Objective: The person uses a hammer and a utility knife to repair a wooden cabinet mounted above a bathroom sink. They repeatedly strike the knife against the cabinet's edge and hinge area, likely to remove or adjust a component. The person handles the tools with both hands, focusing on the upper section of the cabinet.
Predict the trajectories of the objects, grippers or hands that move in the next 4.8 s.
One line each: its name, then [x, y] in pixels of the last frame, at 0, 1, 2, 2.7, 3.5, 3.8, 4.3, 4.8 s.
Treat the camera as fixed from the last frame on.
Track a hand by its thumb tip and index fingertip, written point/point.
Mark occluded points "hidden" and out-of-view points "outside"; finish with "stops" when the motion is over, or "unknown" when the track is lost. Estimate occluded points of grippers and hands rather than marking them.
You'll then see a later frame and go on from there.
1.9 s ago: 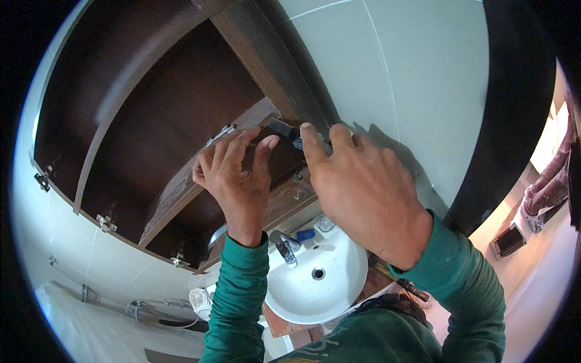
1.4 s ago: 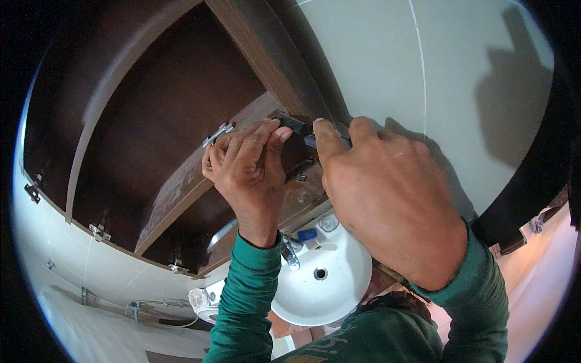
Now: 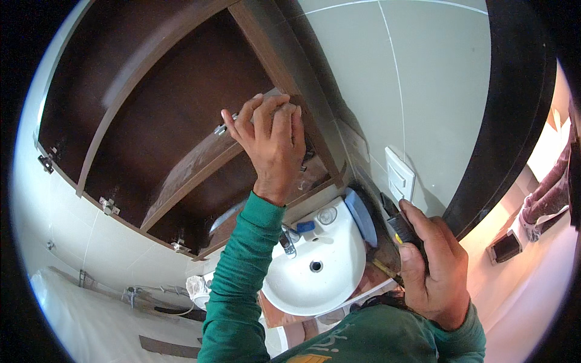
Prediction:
black and grey utility knife: [404, 234] [423, 230] [431, 229] [317, 144] [314, 122] [313, 121] [368, 97] [438, 131]
left hand: [300, 114]/[295, 108] [298, 120]/[291, 106] [294, 107]/[305, 122] [305, 110]/[311, 117] [307, 108]/[311, 115] [309, 108]/[313, 117] [302, 116]/[294, 100] [317, 100]/[305, 88]
right hand: [405, 249]/[409, 205] [431, 248]/[421, 209] [438, 247]/[429, 209] [338, 170]/[324, 128] [325, 130]/[315, 106] [326, 128]/[318, 108] [352, 91]/[360, 82] [413, 72]/[399, 50]

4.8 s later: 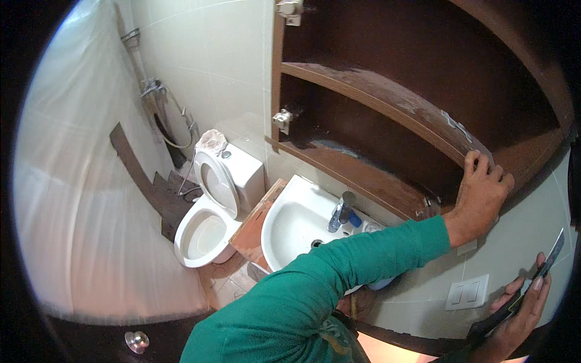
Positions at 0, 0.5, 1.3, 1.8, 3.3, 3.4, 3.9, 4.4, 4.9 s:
black and grey utility knife: [513, 304] [506, 296] [297, 123] [290, 119] [395, 361] [397, 361] [413, 350] [408, 352] [389, 335]
left hand: [497, 196]/[503, 184] [359, 100]/[359, 76] [307, 92]/[290, 61] [307, 91]/[296, 57] [278, 70]/[284, 56] [276, 70]/[282, 56] [466, 178]/[486, 164] [473, 189]/[488, 189] [486, 181]/[484, 169]
right hand: [542, 277]/[546, 255] [516, 275]/[529, 247] [299, 82]/[297, 89] [293, 76]/[292, 84] [431, 344]/[426, 336] [430, 343]/[424, 335] [430, 334]/[424, 326] [416, 342]/[412, 329] [388, 335]/[383, 327]

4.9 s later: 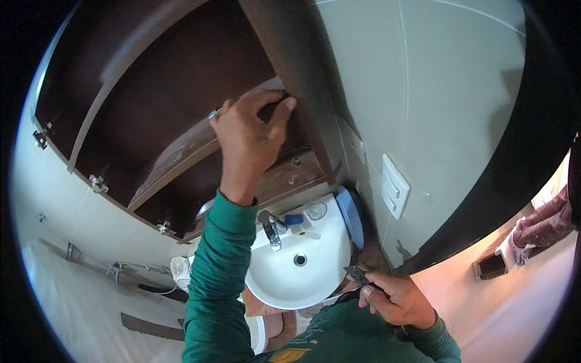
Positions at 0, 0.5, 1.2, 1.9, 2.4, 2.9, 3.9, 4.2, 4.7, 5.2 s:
black and grey utility knife: [372, 289] [364, 285] [306, 264] [281, 64] [284, 62] [285, 63] [243, 95] [216, 173] [241, 129] [237, 131]
yellow-handled claw hammer: [365, 270] [365, 270] [365, 270] [365, 270] [365, 270] [365, 270] [381, 276] [382, 282] [345, 205] [318, 149]
left hand: [289, 105]/[279, 100] [289, 103]/[284, 99] [317, 273]/[316, 257] [286, 81]/[300, 56] [291, 84]/[300, 60] [287, 84]/[293, 62] [263, 106]/[254, 88] [246, 156]/[237, 154] [266, 116]/[255, 115] [265, 118]/[256, 117]
right hand: [367, 290]/[359, 287] [362, 288]/[351, 280] [335, 267]/[341, 251] [373, 283]/[378, 270] [317, 179]/[340, 156] [298, 110]/[311, 93] [371, 276]/[377, 266] [376, 287]/[382, 282] [338, 224]/[343, 207] [310, 167]/[318, 150]

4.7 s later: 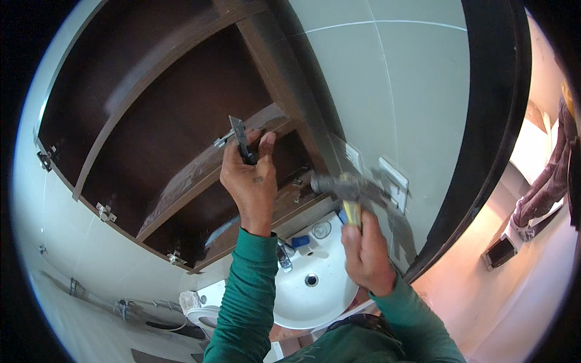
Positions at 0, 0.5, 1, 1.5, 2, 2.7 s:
black and grey utility knife: [246, 152] [242, 155] [244, 156] [245, 163] stops
yellow-handled claw hammer: [352, 211] [319, 161] [321, 165] [319, 161] [320, 161] [325, 165]
left hand: [269, 139]/[257, 139] [267, 140]/[258, 141] [269, 141]/[258, 140] [264, 155]/[252, 138] stops
right hand: [347, 231]/[349, 215] [314, 181]/[319, 165] [315, 187]/[320, 179] [317, 183]/[320, 176] [318, 186]/[319, 172] [323, 184]/[324, 167]

